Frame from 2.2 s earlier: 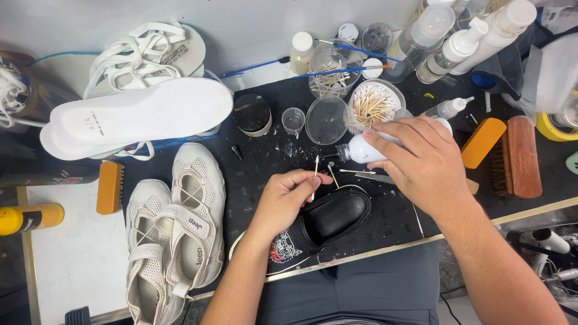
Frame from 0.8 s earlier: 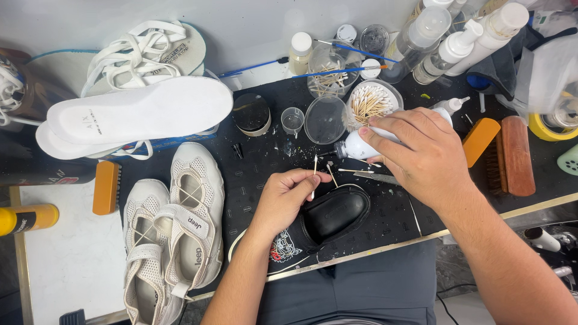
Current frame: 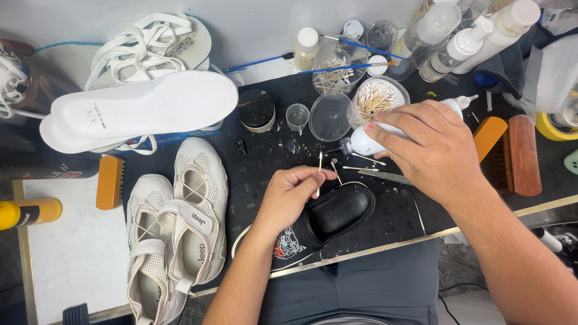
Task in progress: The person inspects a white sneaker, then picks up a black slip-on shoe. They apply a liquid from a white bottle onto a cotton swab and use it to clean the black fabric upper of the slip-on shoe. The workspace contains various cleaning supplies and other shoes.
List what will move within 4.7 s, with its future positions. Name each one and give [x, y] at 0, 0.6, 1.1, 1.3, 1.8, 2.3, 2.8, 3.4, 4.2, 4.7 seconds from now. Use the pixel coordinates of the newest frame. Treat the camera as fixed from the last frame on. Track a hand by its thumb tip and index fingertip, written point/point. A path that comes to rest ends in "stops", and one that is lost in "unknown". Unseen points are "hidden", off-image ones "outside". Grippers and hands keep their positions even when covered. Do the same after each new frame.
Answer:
white squeeze bottle with black nozzle: [388, 134] [388, 133] [388, 134] [388, 134] [401, 128] [446, 61] [437, 72] stops
cotton swab: [320, 172] [319, 173] [319, 173] [320, 173] [317, 174] [311, 172] [296, 177] [256, 199] [255, 202] [264, 203]
small black nozzle cap: [242, 146] [242, 146] [242, 146] [242, 146] [242, 146] [242, 146] [242, 146] [242, 146] [360, 103] [481, 40]
left hand: [323, 176]/[334, 175] [323, 176]/[334, 175] [324, 175]/[335, 175] [323, 175]/[334, 175] [321, 178]/[334, 175] [316, 178]/[325, 169] [301, 180]/[308, 169] [262, 201]/[273, 193] [259, 205]/[271, 197] [270, 204]/[278, 196]
right hand: [372, 153]/[368, 129] [374, 153]/[368, 129] [373, 150]/[368, 129] [373, 151]/[368, 128] [378, 143]/[394, 109] [436, 75]/[480, 50] [436, 92]/[468, 75] [272, 158]/[256, 152] [362, 112]/[368, 100] [480, 50]/[488, 42]

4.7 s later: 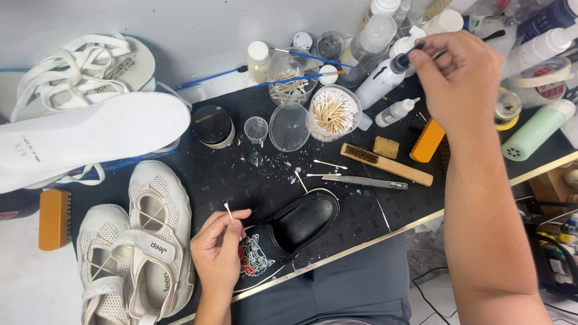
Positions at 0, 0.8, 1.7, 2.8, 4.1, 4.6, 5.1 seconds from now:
cotton swab: [233, 220] [237, 217] [337, 195] [362, 198] stops
black slip-on shoe with white sole: [282, 235] [282, 235] [282, 235] [288, 234] [300, 225] stops
small black nozzle cap: [418, 47] [425, 44] [429, 41] stops
left hand: [239, 220]/[247, 211] [243, 216]/[250, 209] [335, 203]/[302, 195] [297, 233]/[294, 223] [323, 227]/[318, 219] stops
right hand: [419, 56]/[425, 49] [414, 48]/[420, 49] [347, 199]/[337, 195] [363, 200]/[353, 201] stops

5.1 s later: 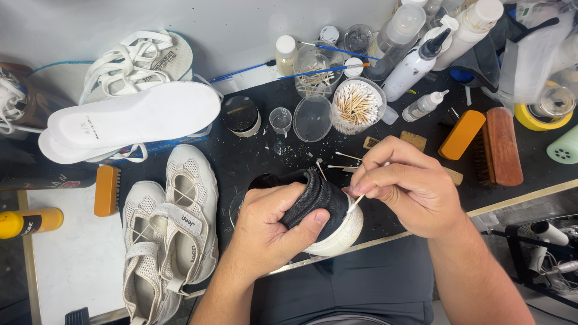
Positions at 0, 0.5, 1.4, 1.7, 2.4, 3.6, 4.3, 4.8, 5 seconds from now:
cotton swab: [368, 190] [366, 190] [369, 192] [371, 193] [372, 196] [371, 194] [373, 197] [374, 200] [388, 190]
right hand: [366, 190]/[359, 189] [363, 190]/[359, 190] [360, 194]/[357, 191] [364, 195]/[359, 196] [359, 200]/[360, 198] [362, 196]/[361, 194] [367, 198]/[361, 197] [368, 200]/[362, 201] [379, 192]/[374, 188]

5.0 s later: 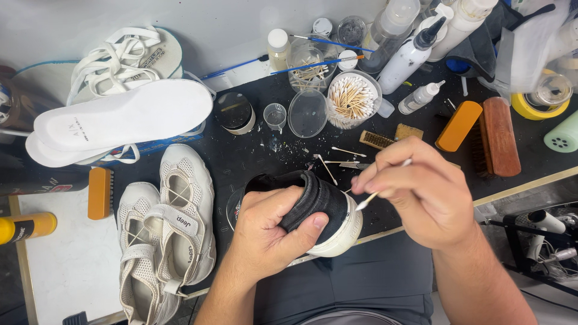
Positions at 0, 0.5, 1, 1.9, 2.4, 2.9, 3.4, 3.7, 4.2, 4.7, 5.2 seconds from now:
cotton swab: [384, 184] [408, 199] [395, 209] [397, 205] [398, 215] [398, 209] [400, 222] [383, 216] [346, 223] [346, 225] [353, 217]
black slip-on shoe with white sole: [305, 211] [304, 210] [304, 211] [306, 210] [306, 211] [307, 212] [307, 213] [288, 221] [259, 220] [269, 215] [278, 209]
left hand: [325, 217]/[319, 212] [338, 226]/[328, 209] [342, 229]/[325, 219] [345, 227]/[330, 216] [344, 227]/[328, 218] [347, 229]/[334, 214] [346, 231]/[330, 217] [291, 219]/[293, 210] [274, 234]/[275, 215] [287, 226]/[271, 226] [311, 222]/[281, 230]
right hand: [375, 186]/[370, 183] [406, 206]/[404, 197] [389, 216]/[396, 208] [390, 209]/[399, 202] [389, 217]/[396, 212] [390, 212]/[398, 204] [390, 226]/[398, 222] [381, 222]/[379, 217] [337, 230]/[332, 220] [342, 222]/[339, 218] [352, 215]/[345, 208]

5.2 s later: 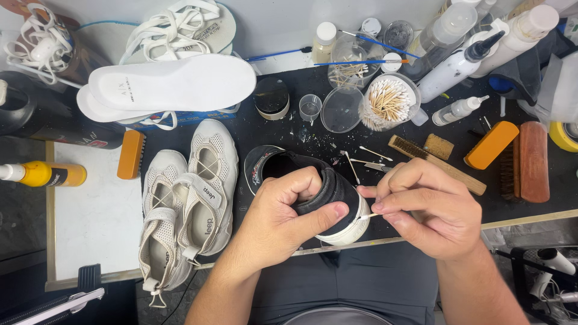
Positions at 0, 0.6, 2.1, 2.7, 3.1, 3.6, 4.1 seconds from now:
left hand: [343, 210]/[312, 214] [344, 203]/[317, 207] [350, 205]/[320, 207] [353, 204]/[327, 208] [355, 206]/[325, 210] [352, 211]/[320, 212] [350, 210]/[319, 210]
right hand: [385, 209]/[380, 202] [384, 213]/[374, 204] [385, 214]/[378, 207] [388, 211]/[379, 206] [390, 211]/[381, 204] [387, 217]/[377, 211] [384, 216]/[375, 214]

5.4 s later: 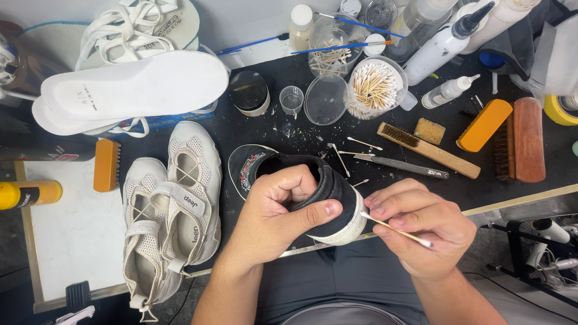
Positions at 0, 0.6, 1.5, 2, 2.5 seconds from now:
cotton swab: [396, 229] [384, 235] [388, 238] [387, 229] [418, 217]
left hand: [336, 207]/[307, 211] [337, 204]/[307, 209] [336, 202]/[306, 208] [338, 201]/[308, 206] [353, 211]/[321, 213]
right hand: [375, 228]/[396, 221] [362, 231]/[380, 226] [363, 232]/[382, 227] [365, 221]/[386, 220] [404, 209]/[422, 209]

